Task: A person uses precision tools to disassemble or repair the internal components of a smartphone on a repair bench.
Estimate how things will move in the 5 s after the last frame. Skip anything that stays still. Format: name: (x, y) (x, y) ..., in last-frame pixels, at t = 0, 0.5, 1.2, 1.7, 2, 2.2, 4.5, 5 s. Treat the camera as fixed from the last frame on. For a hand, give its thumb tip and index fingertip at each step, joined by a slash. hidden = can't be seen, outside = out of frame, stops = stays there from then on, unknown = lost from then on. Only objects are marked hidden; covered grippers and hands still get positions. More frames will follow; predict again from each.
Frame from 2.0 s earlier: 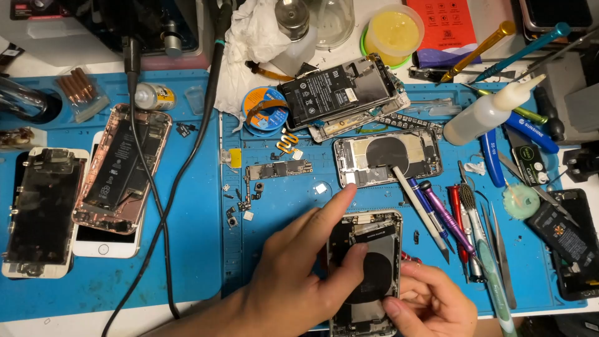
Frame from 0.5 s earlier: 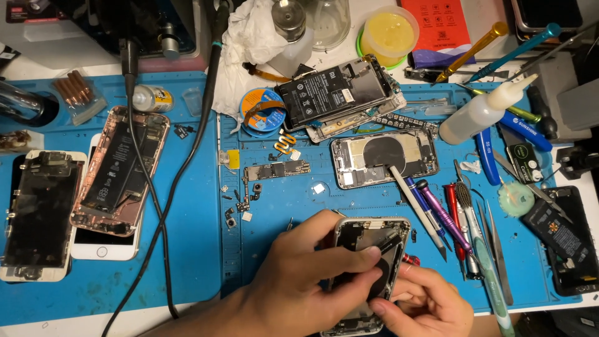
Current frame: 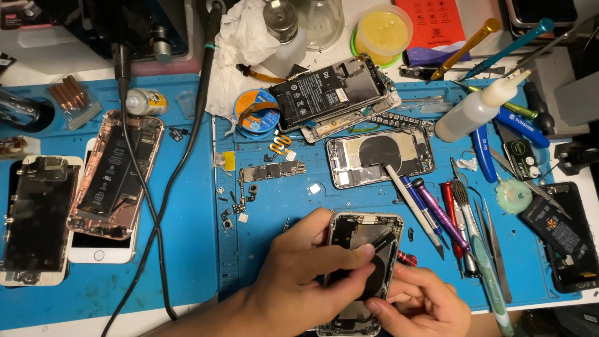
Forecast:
small black rectangular vibration motor: (382, 242) (383, 240) (361, 230) (370, 228) (370, 232) (369, 234) (370, 226) (371, 225)
left hand: (369, 261)/(373, 258) (371, 262)/(377, 254) (351, 241)/(348, 213) (359, 245)/(356, 228) (360, 247)/(356, 237) (360, 247)/(354, 240) unknown
right hand: (370, 305)/(394, 264) (368, 303)/(389, 263) (372, 296)/(390, 260) (376, 295)/(396, 258) (374, 295)/(395, 258) (374, 295)/(397, 259) (377, 296)/(398, 251) (378, 294)/(399, 251)

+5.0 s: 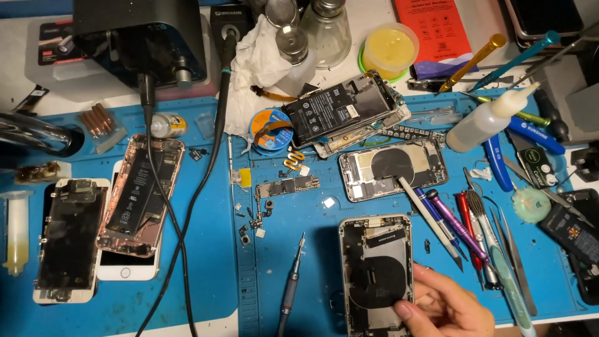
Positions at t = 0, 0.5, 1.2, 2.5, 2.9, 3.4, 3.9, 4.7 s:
small black rectangular vibration motor: (386, 238) (387, 237) (394, 243) (372, 243) (370, 239) stops
right hand: (397, 308)/(416, 263) (397, 305)/(417, 264) (394, 307)/(414, 264) (387, 308)/(398, 263) (385, 302)/(395, 260) (386, 301)/(396, 260) stops

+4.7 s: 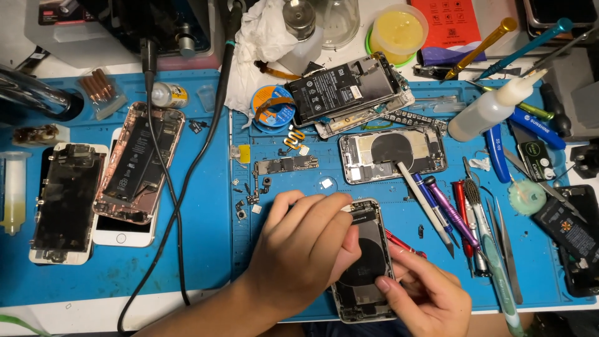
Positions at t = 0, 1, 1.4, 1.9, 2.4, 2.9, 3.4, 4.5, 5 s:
left hand: (351, 226)/(347, 225) (353, 237)/(353, 224) (349, 230)/(348, 218) (358, 240)/(353, 226) (369, 251)/(360, 226) (355, 238)/(351, 224) (350, 231)/(347, 222) (351, 235)/(347, 222) (368, 251)/(356, 218)
right hand: (378, 282)/(392, 244) (379, 282)/(393, 244) (379, 281)/(393, 243) (381, 282)/(394, 247) (384, 280)/(397, 244) (381, 282)/(394, 246) (381, 281)/(393, 245) (381, 283)/(394, 247) (389, 278)/(405, 245)

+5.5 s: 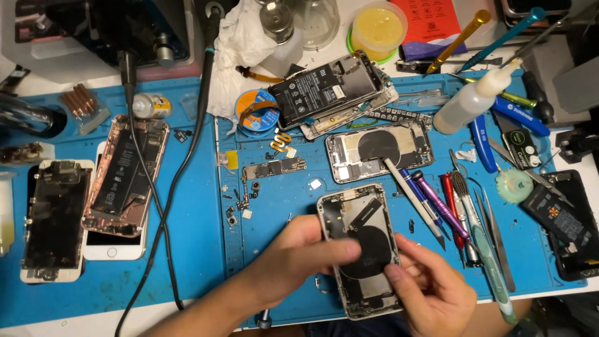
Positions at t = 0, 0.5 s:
left hand: (354, 246)/(375, 241) (342, 215)/(364, 227)
right hand: (388, 269)/(404, 238) (391, 300)/(382, 306)

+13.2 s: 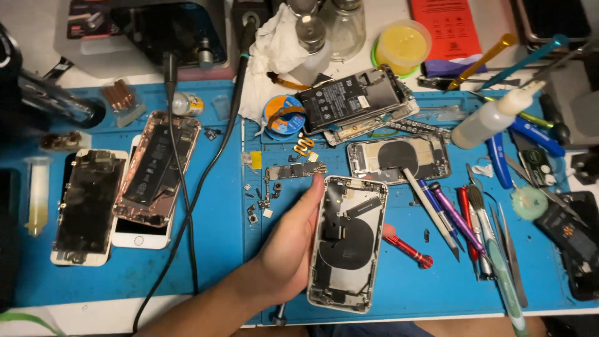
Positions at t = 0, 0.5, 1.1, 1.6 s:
open white phone housing with black charging coil: (347, 243) (334, 220) (349, 233) (365, 256)
green and white toothbrush: (497, 257) (481, 226) (487, 223) (487, 223)
left hand: (322, 177)/(384, 197) (294, 168)/(340, 148) (317, 182)/(353, 157) (333, 203)/(372, 185)

